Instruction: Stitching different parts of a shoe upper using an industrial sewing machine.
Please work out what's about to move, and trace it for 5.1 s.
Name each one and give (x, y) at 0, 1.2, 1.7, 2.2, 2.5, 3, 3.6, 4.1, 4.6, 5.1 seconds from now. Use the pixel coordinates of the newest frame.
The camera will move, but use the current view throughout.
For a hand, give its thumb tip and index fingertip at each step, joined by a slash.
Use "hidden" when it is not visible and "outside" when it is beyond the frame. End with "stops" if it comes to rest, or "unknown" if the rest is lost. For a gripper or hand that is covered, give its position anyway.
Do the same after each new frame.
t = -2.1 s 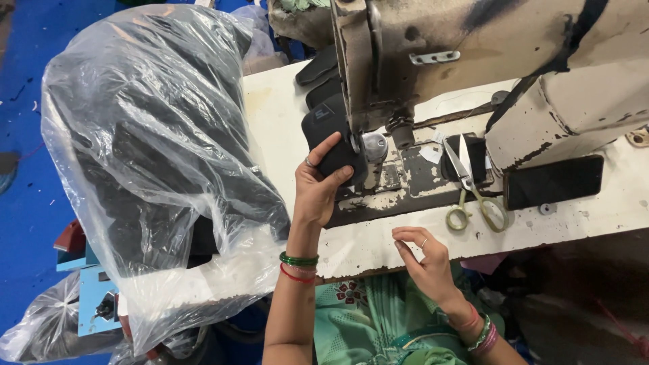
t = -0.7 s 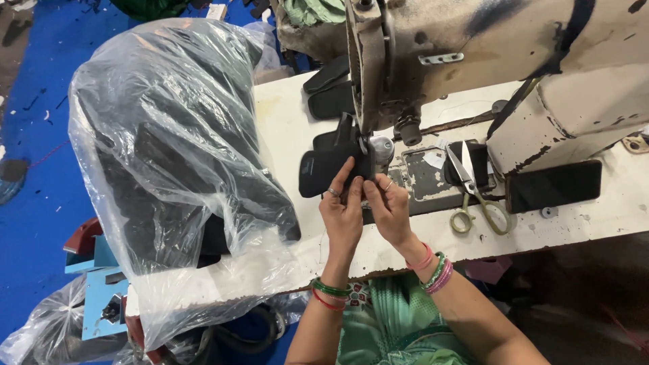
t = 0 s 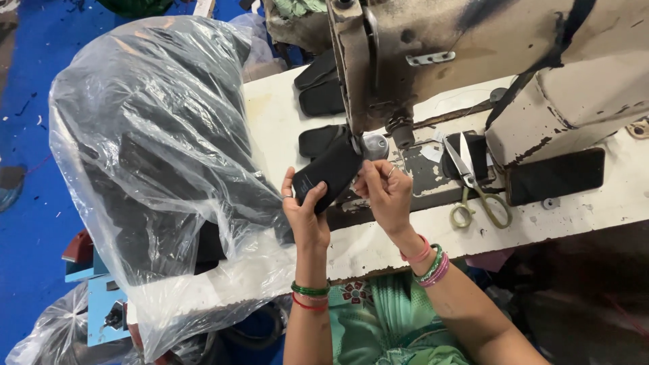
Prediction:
black padded shoe tongue: (328, 174) (339, 160) (329, 140) (336, 146) stops
black padded shoe tongue: (209, 244) (209, 244) (209, 244) (209, 244) (215, 225) (192, 268) (390, 254) (396, 216) (358, 163) (348, 155)
left hand: (321, 185)/(294, 168) (349, 185)/(321, 172) (343, 162)/(308, 142) (308, 239)/(311, 220) (232, 252)/(233, 240) (179, 276)/(166, 275) (370, 231)/(342, 194) (380, 201)/(375, 178) (346, 141)/(335, 122) (335, 137)/(311, 118)
right hand: (369, 164)/(360, 175) (404, 154)/(408, 148) (644, 117)/(631, 113) (550, 190)/(550, 191) (459, 207)/(459, 204) (428, 226)/(424, 216) (409, 252)/(408, 229) (439, 239)/(443, 231) (395, 184)/(401, 178) (374, 180)/(389, 173)

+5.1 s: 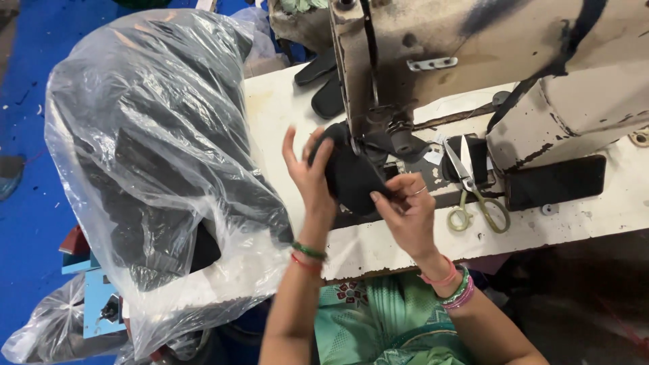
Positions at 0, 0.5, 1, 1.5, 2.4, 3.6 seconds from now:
black padded shoe tongue: (347, 170) (341, 161) (342, 158) (337, 147) (325, 168) (332, 171)
left hand: (334, 149)/(309, 129) (355, 185)/(345, 159) (359, 189)/(343, 151) (355, 177)/(339, 137) (354, 183)/(334, 157) (325, 188)/(307, 169)
right hand: (374, 193)/(389, 187) (581, 142)/(579, 131) (625, 127)/(637, 118) (420, 238)/(420, 225) (366, 179)/(356, 174) (368, 173)/(361, 180)

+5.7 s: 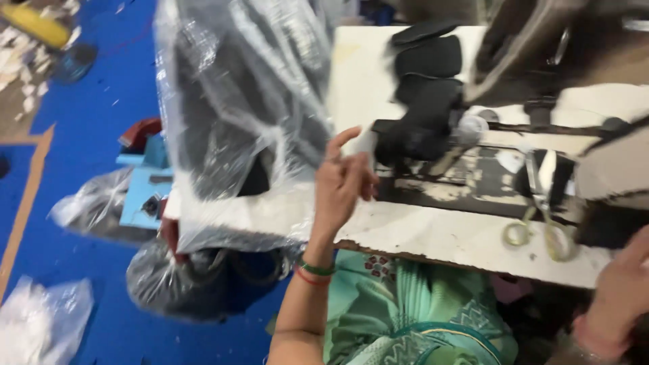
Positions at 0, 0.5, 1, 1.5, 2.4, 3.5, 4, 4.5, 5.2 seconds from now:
black padded shoe tongue: (255, 176) (246, 178) (423, 210) (463, 241) (445, 166) (430, 136) (438, 127) (438, 115) (420, 122)
left hand: (354, 154)/(354, 144) (257, 189)/(256, 171) (415, 254)/(424, 250) (458, 225)/(452, 201) (438, 128)/(432, 125) (441, 162)/(437, 133) (444, 162)/(440, 122) (440, 145)/(440, 103) (444, 156)/(421, 112)
right hand: (611, 247)/(615, 244) (513, 224)/(511, 219) (482, 233)/(454, 207) (466, 252)/(484, 227) (465, 189)/(480, 190) outside outside (468, 230)/(471, 220) (450, 224)/(450, 210)

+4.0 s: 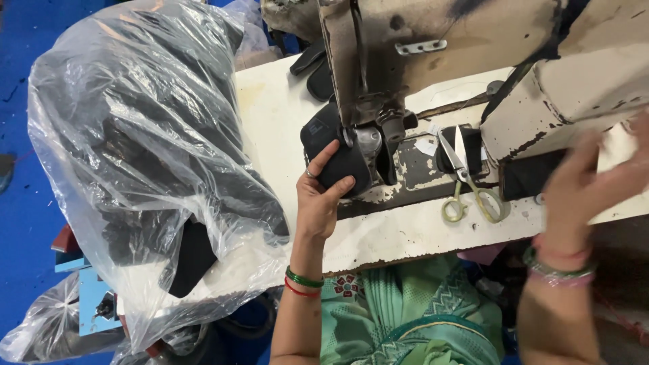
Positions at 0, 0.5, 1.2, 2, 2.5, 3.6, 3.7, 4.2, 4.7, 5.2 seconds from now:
black padded shoe tongue: (335, 150) (333, 138) (315, 153) (313, 165) (316, 171) (337, 168) (335, 165) (318, 141) (319, 143) (332, 144)
left hand: (352, 179)/(337, 144) (345, 165)/(332, 127) (348, 175)/(315, 142) (339, 173)/(328, 157) (308, 176)/(281, 163) (344, 193)/(321, 182) (343, 188)/(318, 178) (327, 164)/(297, 145) (326, 160)/(302, 141) (192, 270)/(189, 264)
right hand: (582, 134)/(607, 120) (401, 230)/(399, 222) (384, 230)/(379, 218) (354, 172)/(349, 174) (354, 155)/(354, 171) (364, 166)/(376, 153) (365, 167)/(378, 153) (571, 114)/(576, 112) (598, 117)/(620, 106) (376, 121)/(374, 115)

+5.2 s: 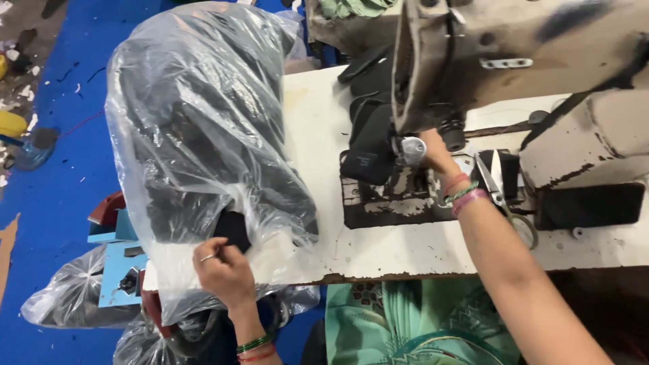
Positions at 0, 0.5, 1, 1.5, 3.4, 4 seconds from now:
black padded shoe tongue: (231, 233) (239, 239) (411, 225) (415, 223) (383, 153) (383, 137)
left hand: (224, 247)/(222, 240) (244, 246)/(228, 240) (393, 232)/(356, 181) (398, 200)/(392, 189) (390, 182)/(382, 148) (388, 166)/(380, 133)
right hand: (412, 132)/(410, 126) (471, 131)/(471, 127) (437, 247)/(446, 225) (451, 256)/(450, 251) outside (437, 256)/(433, 248)

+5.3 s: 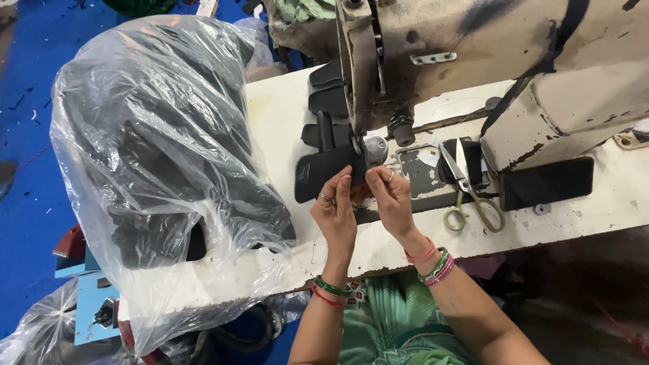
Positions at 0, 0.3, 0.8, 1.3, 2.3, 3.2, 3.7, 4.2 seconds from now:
black padded shoe tongue: (330, 173) (334, 173) (327, 167) (331, 171) (356, 184) (339, 163) (334, 141) (342, 147)
left hand: (346, 181)/(349, 171) (352, 181)/(352, 171) (319, 172)/(279, 161) (324, 176)/(294, 164) (349, 202)/(351, 201) (347, 182)/(322, 171) (347, 161)/(317, 143) (238, 228)/(243, 218)
right hand: (370, 174)/(361, 182) (368, 183)/(364, 189) (368, 172)/(363, 183) (370, 161)/(372, 177) (370, 178)/(372, 175) (458, 152)/(462, 152) (621, 136)/(632, 121) (549, 180)/(551, 180)

